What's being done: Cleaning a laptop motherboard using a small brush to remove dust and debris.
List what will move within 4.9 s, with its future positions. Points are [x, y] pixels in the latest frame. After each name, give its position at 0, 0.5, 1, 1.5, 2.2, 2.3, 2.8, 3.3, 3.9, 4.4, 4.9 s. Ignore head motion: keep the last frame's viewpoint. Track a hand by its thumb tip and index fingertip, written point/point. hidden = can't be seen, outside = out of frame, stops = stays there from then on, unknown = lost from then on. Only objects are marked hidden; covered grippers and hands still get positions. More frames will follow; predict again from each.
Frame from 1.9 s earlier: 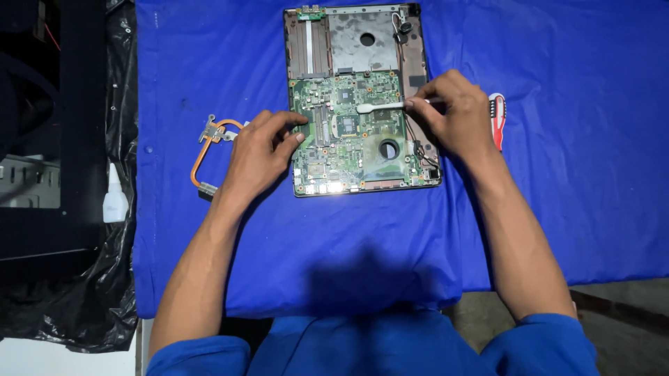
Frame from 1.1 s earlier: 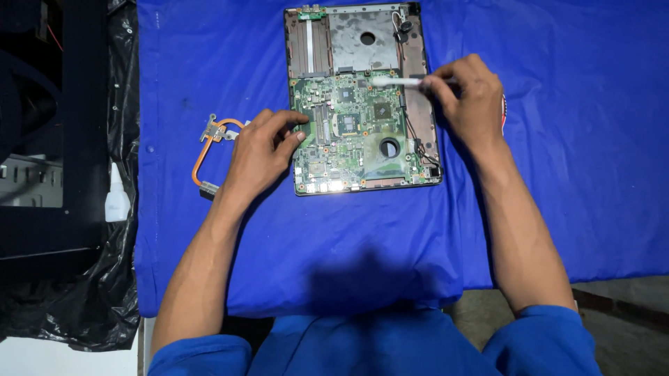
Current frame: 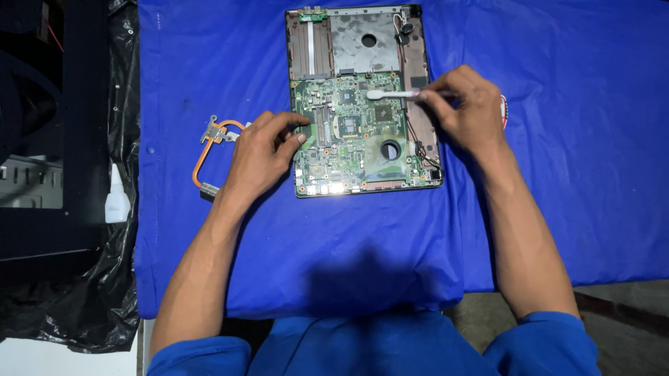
white and pink toothbrush: [413, 94] [415, 94] [428, 82] [427, 80] [416, 93] [424, 82] [421, 85] [419, 89] [431, 78] stops
right hand: [419, 93]/[430, 92] [421, 92]/[435, 91] [439, 78]/[448, 81] [437, 79]/[448, 81] [424, 91]/[439, 92] [436, 80]/[446, 82] [430, 83]/[442, 84] [425, 89]/[441, 89] [442, 78]/[453, 79] [441, 79]/[453, 80] [437, 83]/[448, 84]

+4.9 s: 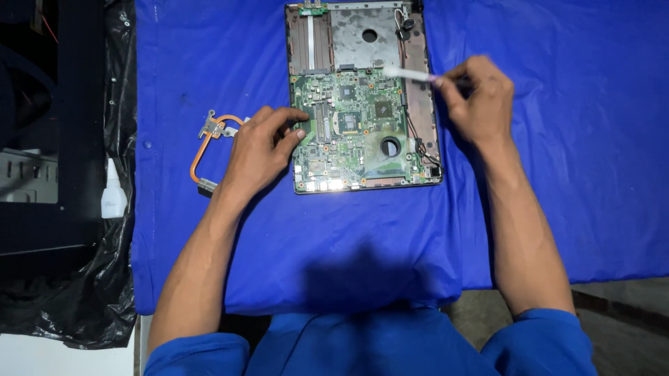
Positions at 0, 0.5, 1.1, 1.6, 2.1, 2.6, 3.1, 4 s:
white and pink toothbrush: [430, 77] [433, 81] [432, 73] [426, 80] [417, 87] [424, 80] stops
right hand: [439, 78]/[450, 80] [443, 80]/[454, 82] [441, 73]/[454, 76] [434, 82]/[448, 83] [422, 87]/[438, 87] [433, 77]/[451, 83] [433, 76]/[445, 79] [437, 83]/[446, 82]

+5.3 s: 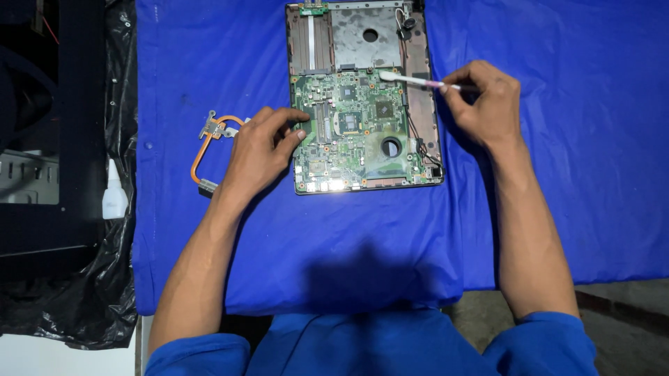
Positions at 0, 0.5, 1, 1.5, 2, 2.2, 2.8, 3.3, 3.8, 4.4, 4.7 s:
white and pink toothbrush: [429, 82] [436, 82] [429, 92] [439, 97] [441, 94] [442, 93] [443, 96] [444, 94] [448, 88] [442, 97] [419, 113]
right hand: [446, 85]/[448, 83] [455, 83]/[458, 83] [451, 88]/[453, 89] [458, 75]/[467, 84] [463, 71]/[479, 88] [463, 69]/[479, 84] [470, 71]/[476, 90] [474, 68]/[478, 91] [477, 63]/[484, 84] [468, 70]/[473, 91] [440, 87]/[452, 105]

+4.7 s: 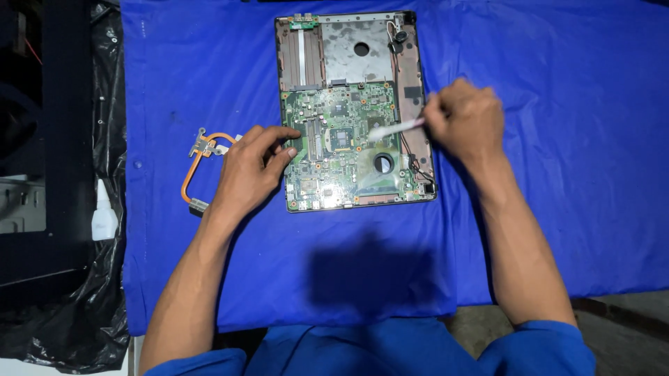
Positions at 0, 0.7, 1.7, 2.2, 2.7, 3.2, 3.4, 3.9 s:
white and pink toothbrush: [412, 124] [382, 153] [370, 144] [364, 156] [369, 120] [370, 101] [347, 120] [317, 157]
right hand: [432, 98]/[444, 116] [390, 124]/[409, 137] [384, 112]/[402, 127] [363, 141]/[389, 138] [375, 117]/[395, 116] [390, 110]/[383, 101] [369, 135]/[357, 125] [330, 195]/[321, 166]

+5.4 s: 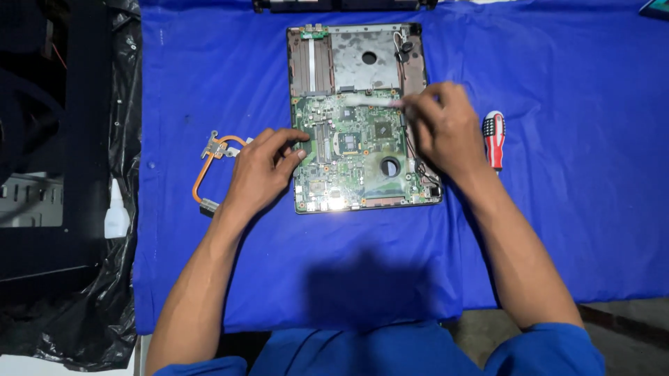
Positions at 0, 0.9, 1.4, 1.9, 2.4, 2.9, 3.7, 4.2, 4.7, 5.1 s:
white and pink toothbrush: [390, 102] [384, 116] [387, 110] [387, 122] [402, 107] [389, 130] [404, 114] [415, 110] [378, 139] [390, 124]
right hand: [416, 113]/[406, 102] [406, 120]/[401, 116] [406, 116]/[402, 110] [407, 125]/[406, 120] [418, 109]/[421, 108] [400, 131]/[406, 127] [417, 114]/[426, 114] [423, 107]/[439, 109] [389, 134]/[404, 134] [402, 127]/[413, 125]

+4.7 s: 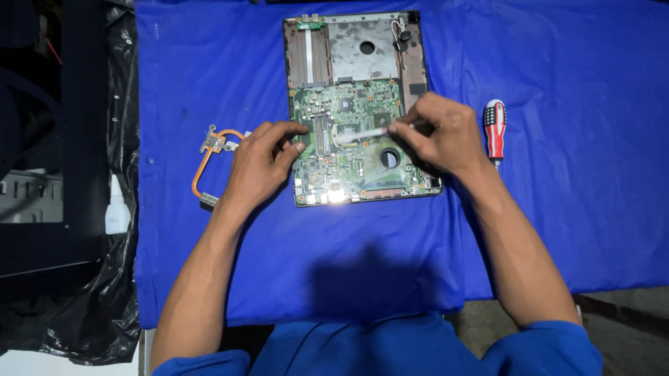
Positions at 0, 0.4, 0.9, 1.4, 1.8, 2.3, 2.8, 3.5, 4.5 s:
white and pink toothbrush: [380, 132] [393, 116] [389, 140] [396, 133] [399, 126] [388, 144] [394, 137] [400, 123] [390, 147]
right hand: [392, 127]/[407, 126] [404, 119]/[416, 117] [399, 112]/[421, 122] [405, 105]/[431, 112] [409, 101]/[437, 115] [398, 119]/[422, 131] [408, 109]/[428, 122] [418, 98]/[437, 117] [405, 116]/[424, 129]

